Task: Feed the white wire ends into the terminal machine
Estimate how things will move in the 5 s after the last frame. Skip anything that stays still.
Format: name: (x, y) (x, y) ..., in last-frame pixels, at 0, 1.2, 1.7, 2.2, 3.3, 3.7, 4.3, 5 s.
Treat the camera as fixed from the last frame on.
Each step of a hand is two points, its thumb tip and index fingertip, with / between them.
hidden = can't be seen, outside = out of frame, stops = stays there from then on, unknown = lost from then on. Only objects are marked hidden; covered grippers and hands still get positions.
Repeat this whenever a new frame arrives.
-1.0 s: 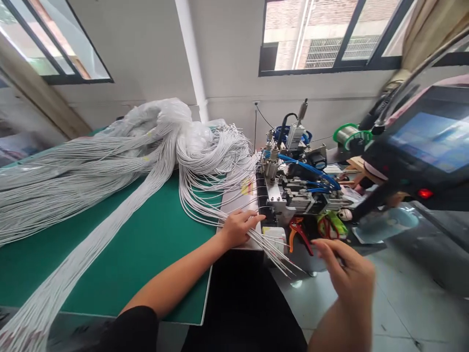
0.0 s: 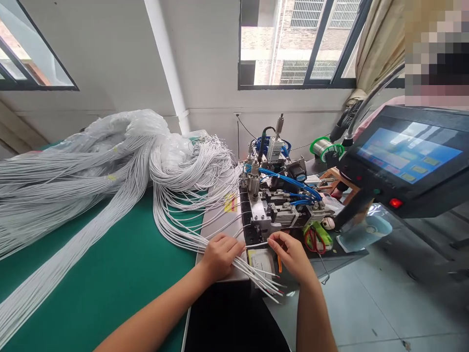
single white wire: (256, 245) (257, 240) (257, 239) (253, 238) (241, 228) hidden hidden hidden
single white wire: hidden hidden hidden hidden (259, 278) (260, 266) (259, 259) (255, 241)
left hand: (241, 249)/(244, 248) (238, 249)/(249, 244) (236, 248)/(249, 241) (238, 247)/(247, 241) (237, 252)/(248, 245) (249, 272)/(247, 262) (246, 263)/(249, 260) (237, 250)/(247, 242)
right hand: (271, 239)/(269, 244) (269, 238)/(267, 245) (266, 237)/(269, 246) (273, 243)/(274, 254) (273, 281)/(274, 287) (277, 266)/(280, 271) (278, 250)/(278, 256) (267, 238)/(270, 243)

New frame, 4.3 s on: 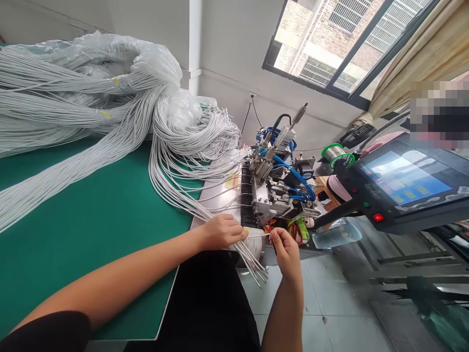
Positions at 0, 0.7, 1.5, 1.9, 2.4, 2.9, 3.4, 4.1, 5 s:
single white wire: (256, 236) (253, 220) (250, 220) (250, 220) (245, 214) hidden hidden hidden hidden
single white wire: hidden hidden hidden hidden hidden (261, 235) (260, 230) (251, 218) (248, 216)
left hand: (243, 236)/(246, 235) (233, 224)/(245, 219) (230, 227)/(242, 220) (229, 227)/(241, 220) (227, 226)/(243, 219) (233, 224)/(249, 225) (234, 228)/(250, 227) (229, 229)/(242, 219) (230, 228)/(241, 219)
right hand: (273, 232)/(270, 237) (263, 220)/(263, 226) (261, 219)/(263, 227) (264, 222)/(264, 229) (264, 265)/(266, 268) (277, 244)/(275, 246) (275, 224)/(272, 227) (261, 220)/(263, 228) (269, 234)/(267, 243)

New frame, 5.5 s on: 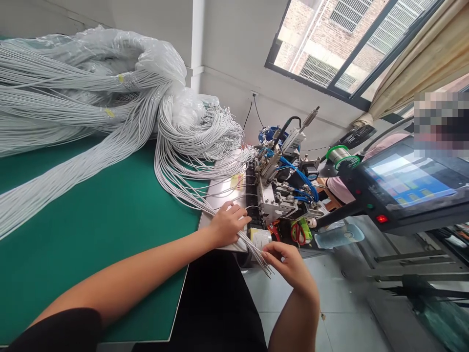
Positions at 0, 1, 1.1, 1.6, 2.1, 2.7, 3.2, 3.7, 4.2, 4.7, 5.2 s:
single white wire: (254, 245) (260, 223) (260, 223) (258, 220) (256, 221) (252, 207) hidden hidden hidden hidden hidden
single white wire: hidden hidden hidden hidden hidden hidden (260, 239) (262, 228) (261, 225) (260, 222) (256, 219)
left hand: (238, 226)/(249, 220) (239, 222)/(242, 225) (237, 223)/(243, 225) (236, 223)/(248, 219) (234, 225)/(247, 220) (237, 224)/(249, 217) (240, 223)/(253, 220) (248, 223)/(246, 226) (243, 223)/(243, 228) (241, 223)/(250, 222) (235, 224)/(246, 221)
right hand: (263, 252)/(264, 259) (276, 219)/(274, 225) (275, 219)/(274, 224) (267, 220)/(269, 228) (267, 221)/(268, 227) (270, 253)/(270, 258) (272, 252)/(272, 258) (276, 229)/(275, 234) (275, 219)/(273, 226) (270, 220)/(269, 225) (267, 220)/(269, 228)

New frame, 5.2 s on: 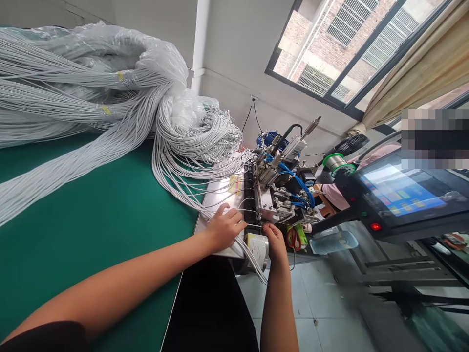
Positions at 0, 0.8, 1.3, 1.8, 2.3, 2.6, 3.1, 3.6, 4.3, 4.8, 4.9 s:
single white wire: (254, 225) (250, 211) hidden hidden hidden hidden hidden hidden hidden hidden hidden
single white wire: hidden hidden (251, 264) (275, 255) (271, 241) (264, 231) (256, 226) (254, 224) (251, 219) (250, 211) (250, 211)
left hand: (232, 229)/(243, 226) (239, 226)/(253, 222) (239, 227)/(253, 221) (250, 252)/(255, 247) (248, 239)/(245, 239) (240, 228)/(249, 226) (234, 229)/(246, 226) (231, 230)/(244, 225) (233, 231)/(246, 224) (233, 230)/(245, 221) (232, 229)/(245, 220)
right hand: (264, 226)/(266, 233) (262, 264)/(257, 260) (262, 281)/(261, 288) (296, 255)/(295, 258) (293, 240)/(289, 236) (285, 234)/(279, 230) (265, 228)/(264, 230) (264, 226)/(265, 232) (278, 234)/(275, 237) (255, 271)/(253, 247) (255, 271)/(252, 247)

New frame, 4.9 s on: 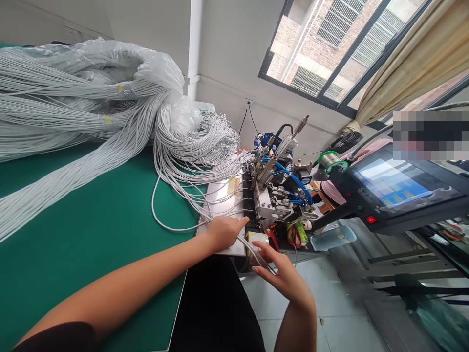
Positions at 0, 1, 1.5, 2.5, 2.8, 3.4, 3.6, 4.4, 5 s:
bunch of white wires: (207, 217) (204, 226) stops
single white wire: hidden hidden (258, 233) (260, 231) (259, 227) (260, 231) (257, 228) (256, 224) (255, 225)
left hand: (233, 228)/(245, 219) (240, 233)/(240, 233) (241, 230)/(249, 226) (245, 229)/(243, 228) (246, 228)/(245, 226) (246, 233)/(248, 232) (243, 230)/(245, 229) (240, 227)/(248, 224) (238, 227)/(246, 224)
right hand: (257, 267)/(253, 244) (260, 241)/(255, 243) (270, 238)/(267, 242) (274, 233)/(273, 237) (274, 230)/(273, 233) (272, 226)/(269, 230) (270, 224)/(267, 227) (264, 224)/(266, 231) (265, 224)/(265, 231)

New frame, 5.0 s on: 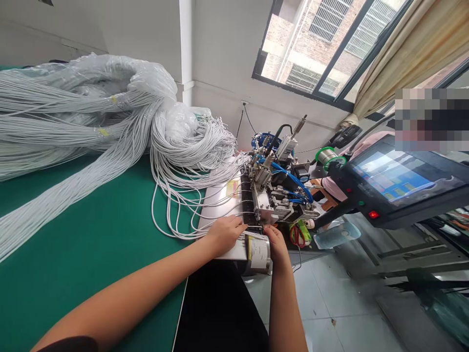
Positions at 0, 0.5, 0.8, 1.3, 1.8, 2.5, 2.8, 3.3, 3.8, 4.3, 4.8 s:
single white wire: (254, 227) (248, 213) hidden hidden hidden hidden hidden hidden hidden hidden hidden
single white wire: hidden (258, 233) (258, 234) (260, 231) (261, 229) (256, 226) (255, 226) (254, 226) (248, 213) hidden hidden
right hand: (265, 226)/(265, 233) (274, 233)/(272, 236) (269, 239)/(267, 237) (277, 231)/(277, 231) (275, 228)/(271, 226) (265, 226)/(265, 230) (264, 225)/(267, 233) (267, 227)/(266, 234) (270, 239)/(268, 241) (271, 233)/(271, 235) (270, 227)/(269, 231)

